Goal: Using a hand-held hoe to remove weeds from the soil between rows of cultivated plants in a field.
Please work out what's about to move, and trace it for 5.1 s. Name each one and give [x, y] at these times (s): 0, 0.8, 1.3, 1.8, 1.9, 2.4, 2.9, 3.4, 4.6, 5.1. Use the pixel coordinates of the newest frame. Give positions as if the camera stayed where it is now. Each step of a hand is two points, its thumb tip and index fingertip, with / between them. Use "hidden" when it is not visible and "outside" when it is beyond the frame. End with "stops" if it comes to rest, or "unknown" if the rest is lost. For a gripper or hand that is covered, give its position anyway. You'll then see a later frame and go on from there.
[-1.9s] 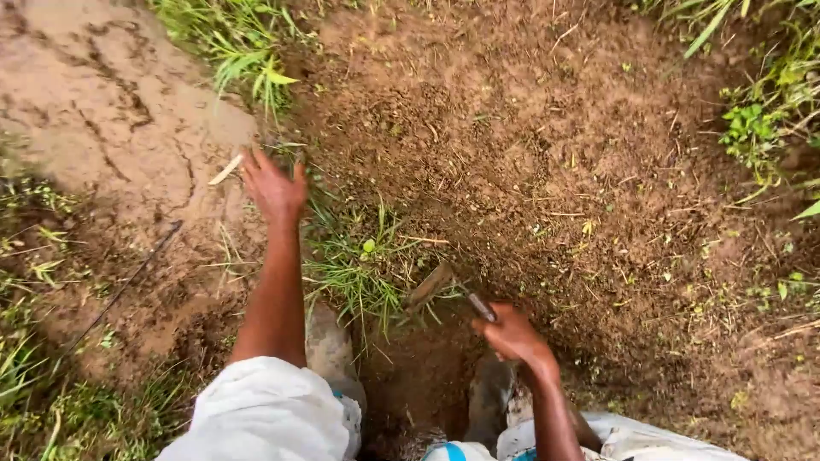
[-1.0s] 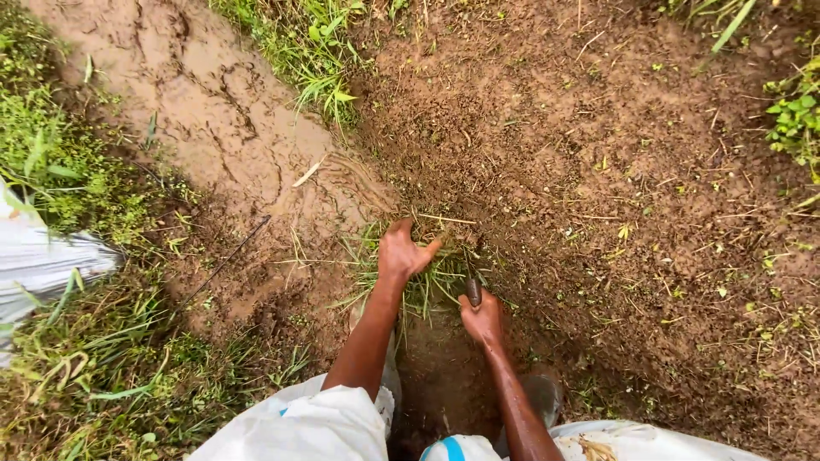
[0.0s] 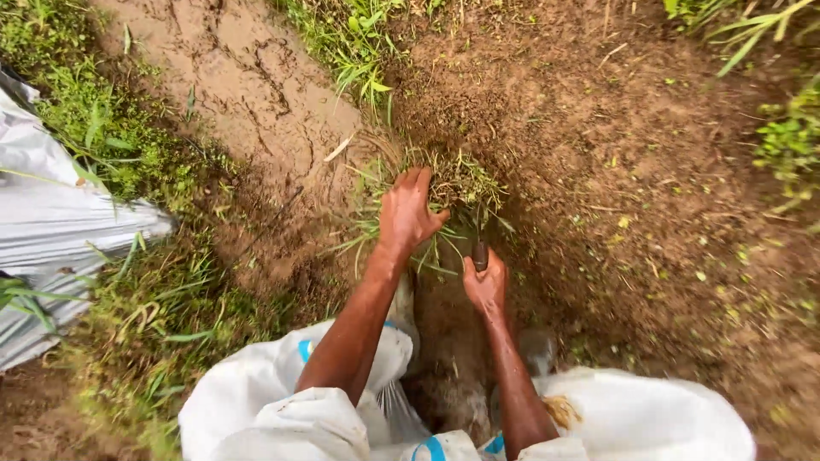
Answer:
small hand hoe with wooden handle: [480, 256] outside hidden hidden hidden hidden hidden hidden hidden hidden
bunch of uprooted grass and weeds: [436, 202] outside hidden outside outside outside outside outside hidden hidden
right hand: [468, 258]/[469, 261] outside unknown

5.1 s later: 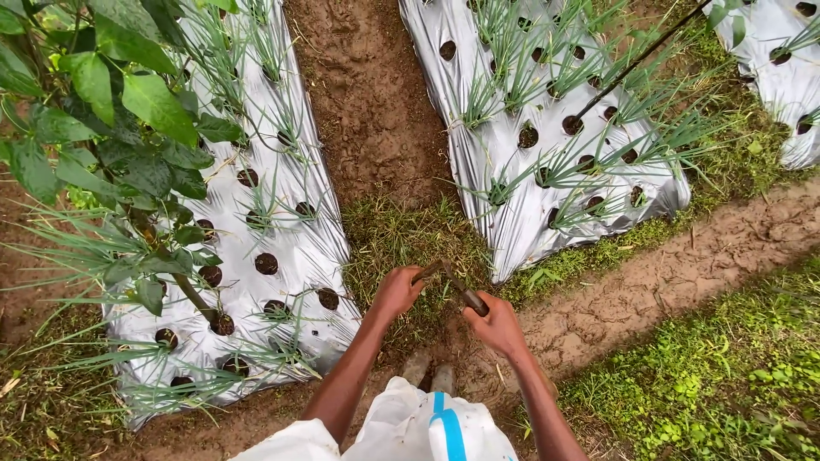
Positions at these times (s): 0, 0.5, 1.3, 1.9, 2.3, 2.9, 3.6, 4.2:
small hand hoe with wooden handle: [475, 303] [501, 291] [446, 311] [428, 274] [409, 301] [401, 377] [371, 376] [385, 399]
left hand: [419, 284]/[425, 284] [412, 288]/[417, 282] [374, 247]/[410, 249] [343, 291]/[342, 278] [358, 357]/[327, 346] [362, 414]/[342, 406] outside [341, 435]/[328, 419]
right hand: [469, 315]/[469, 317] [490, 298]/[488, 302] [437, 291]/[438, 301] [417, 262]/[424, 269] [405, 313]/[408, 318] [405, 393]/[399, 384] [376, 390]/[379, 389] [394, 410]/[400, 406]

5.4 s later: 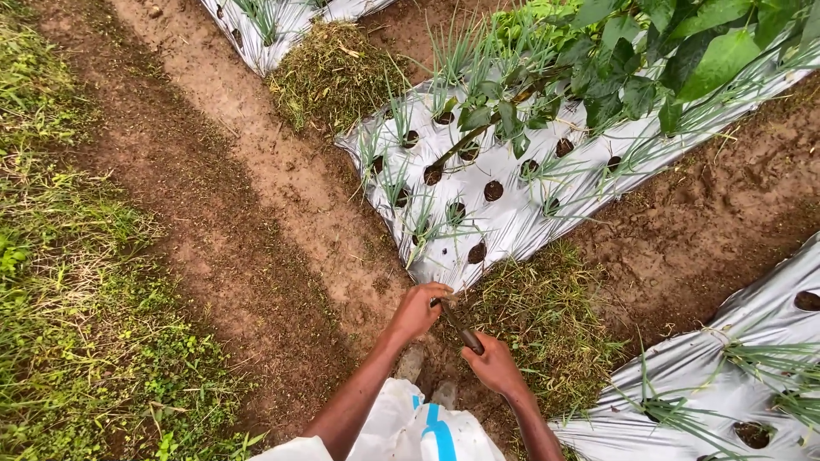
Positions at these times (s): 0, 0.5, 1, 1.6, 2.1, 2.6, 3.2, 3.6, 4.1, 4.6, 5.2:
small hand hoe with wooden handle: [470, 341] [468, 340] [502, 329] [488, 336] [453, 301] [327, 238] [320, 150] [298, 114] [218, 90] [164, 30] outside
left hand: [435, 310]/[455, 298] [432, 308]/[438, 297] [415, 310]/[424, 294] [439, 309]/[441, 296] [392, 309]/[391, 290] [298, 231]/[300, 216] [248, 189]/[250, 185] [239, 120]/[237, 129] [200, 85]/[203, 91] [126, 19]/[126, 21] outside
right hand: [465, 350]/[464, 350] [461, 347]/[460, 342] [495, 338]/[490, 338] [480, 345]/[478, 343] [448, 313]/[445, 306] [325, 246]/[329, 252] [301, 149]/[311, 160] [278, 99]/[282, 106] [208, 76]/[207, 82] [153, 19]/[154, 22] outside

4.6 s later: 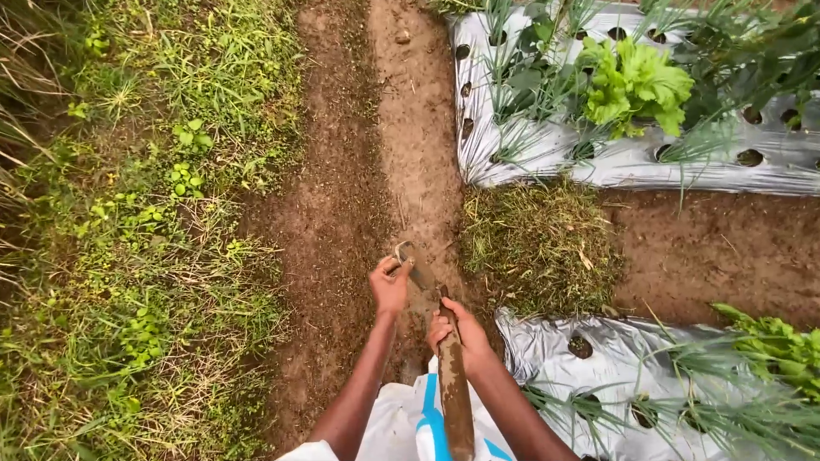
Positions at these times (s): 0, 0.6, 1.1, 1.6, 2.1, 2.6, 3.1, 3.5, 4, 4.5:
small hand hoe with wooden handle: [446, 333] [449, 204] [454, 115] outside [498, 59] outside outside outside outside outside
left hand: [410, 264]/[406, 258] [418, 140]/[400, 153] [402, 47]/[405, 45] outside [368, 13]/[363, 23] unknown
right hand: [440, 300]/[442, 312] [439, 181]/[443, 189] [453, 95]/[456, 100] outside [496, 40]/[501, 52] outside outside outside outside outside

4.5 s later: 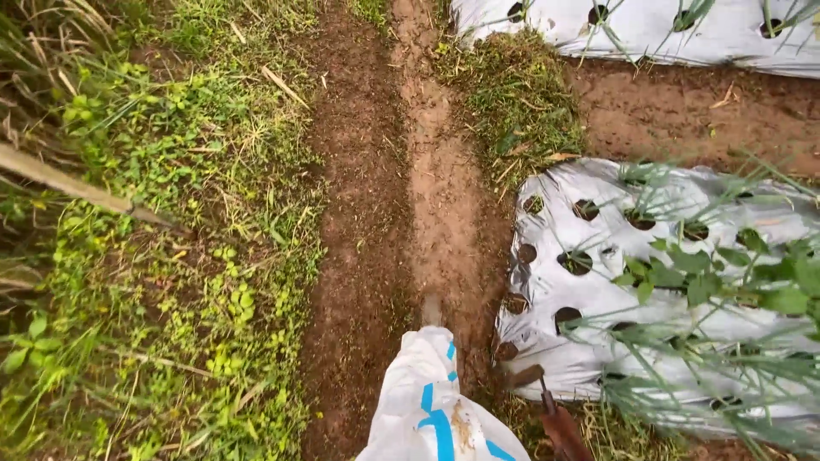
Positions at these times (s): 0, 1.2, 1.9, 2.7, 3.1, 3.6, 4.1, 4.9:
small hand hoe with wooden handle: [548, 403] [567, 104] outside outside outside outside stops
left hand: [352, 419]/[351, 420] [383, 105]/[379, 112] [363, 39]/[343, 54] outside outside outside outside outside
right hand: [539, 404]/[543, 398] [555, 103]/[555, 110] outside outside outside outside stops

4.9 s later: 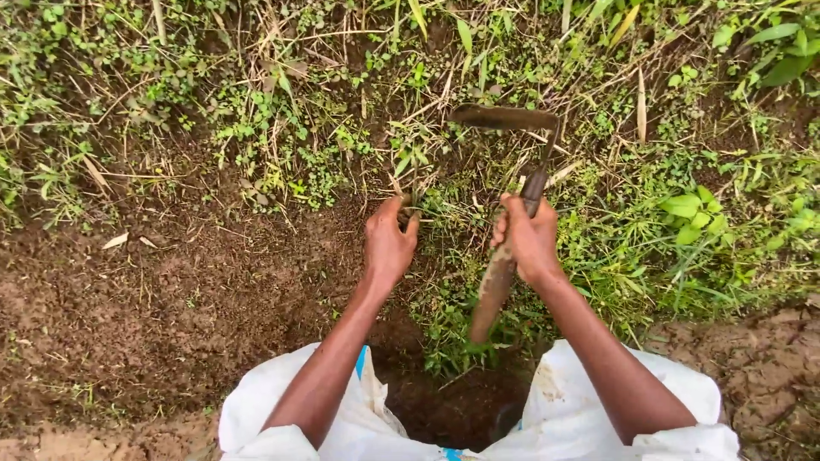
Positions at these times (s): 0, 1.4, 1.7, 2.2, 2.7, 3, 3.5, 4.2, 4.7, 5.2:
small hand hoe with wooden handle: [523, 211] [485, 235] [493, 236] [485, 258] [495, 264] [483, 256] [492, 245] [526, 264] [560, 246] [546, 260]
left hand: [417, 222]/[414, 200] [390, 237]/[398, 210] [409, 219]/[394, 198] [397, 225]/[395, 210] [399, 249]/[403, 237] [402, 241]/[402, 219] [412, 242]/[389, 195] [460, 255]/[461, 218] [474, 252]/[473, 221] [463, 251]/[467, 236]
right hand: [502, 207]/[495, 210] [468, 234]/[461, 240] [476, 230]/[471, 234] [467, 250]/[462, 256] [478, 254]/[474, 256] [467, 243]/[463, 248] [475, 235]/[472, 240] [512, 252]/[508, 259] [539, 235]/[533, 243] [529, 251]/[521, 255]

